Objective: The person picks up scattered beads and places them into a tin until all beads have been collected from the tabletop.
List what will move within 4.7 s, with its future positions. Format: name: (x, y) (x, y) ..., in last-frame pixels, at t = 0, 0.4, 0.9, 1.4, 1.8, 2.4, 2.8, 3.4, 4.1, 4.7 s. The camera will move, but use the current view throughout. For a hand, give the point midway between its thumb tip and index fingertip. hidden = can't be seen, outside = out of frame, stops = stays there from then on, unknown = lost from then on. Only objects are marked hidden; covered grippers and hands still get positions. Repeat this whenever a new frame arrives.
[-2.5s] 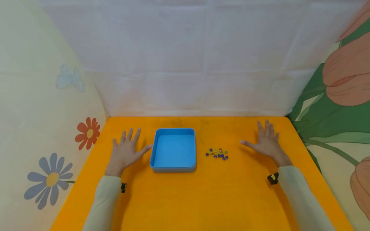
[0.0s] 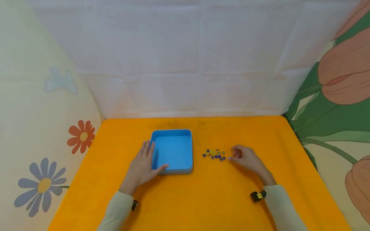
dark blue glass bead: (224, 158) (224, 158) (224, 158) (224, 158) (224, 158) (224, 158) (224, 157) (221, 154) (211, 149) (201, 146)
right hand: (223, 154) (222, 158) (221, 160) (219, 160) (217, 160) (217, 159) (217, 159) (214, 157) (204, 151) (194, 149)

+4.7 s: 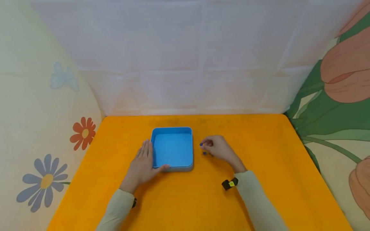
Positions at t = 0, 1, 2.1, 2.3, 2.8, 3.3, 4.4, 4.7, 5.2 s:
dark blue glass bead: (201, 144) (186, 140) (175, 135) (172, 136) (168, 136) (165, 136) stops
right hand: (194, 146) (180, 142) (169, 137) (166, 137) (162, 138) (158, 137) (158, 136) (160, 136) (172, 136)

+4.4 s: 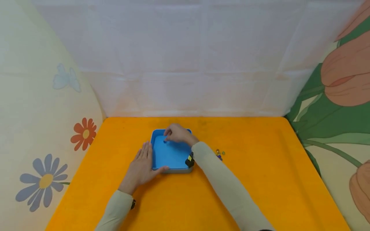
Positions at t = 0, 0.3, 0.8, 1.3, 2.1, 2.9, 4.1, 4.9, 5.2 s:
right hand: (158, 138) (160, 137) (172, 138) (193, 142) (210, 158) (215, 161) stops

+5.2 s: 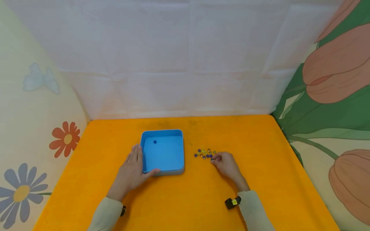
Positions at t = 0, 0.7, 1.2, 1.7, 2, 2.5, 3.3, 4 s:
blue and white glass bead: (212, 158) (211, 157) (207, 155) (202, 153) (198, 151) (193, 150) (182, 146) (175, 145)
right hand: (205, 161) (204, 159) (200, 157) (196, 155) (192, 153) (186, 152) (175, 148) (169, 147)

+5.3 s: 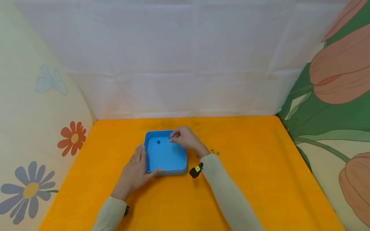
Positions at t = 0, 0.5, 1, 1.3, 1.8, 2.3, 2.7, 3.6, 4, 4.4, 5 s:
blue and white glass bead: (169, 139) (166, 138) (163, 137) (162, 136) (161, 138) (161, 140) stops
right hand: (163, 139) (159, 140) (156, 138) (155, 137) (155, 139) (155, 140) (155, 138) (159, 137) (166, 136) (177, 137) (195, 141)

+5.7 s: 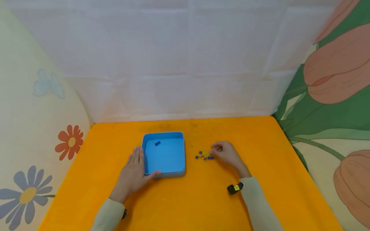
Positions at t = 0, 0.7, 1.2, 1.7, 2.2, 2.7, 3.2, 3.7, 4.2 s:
yellow-green glass bead: (215, 154) (215, 154) (216, 154) (215, 154) (215, 154) (214, 153) (209, 151) (203, 148) (196, 145)
right hand: (204, 150) (209, 155) (209, 156) (208, 156) (207, 156) (206, 154) (203, 152) (196, 148) (189, 146)

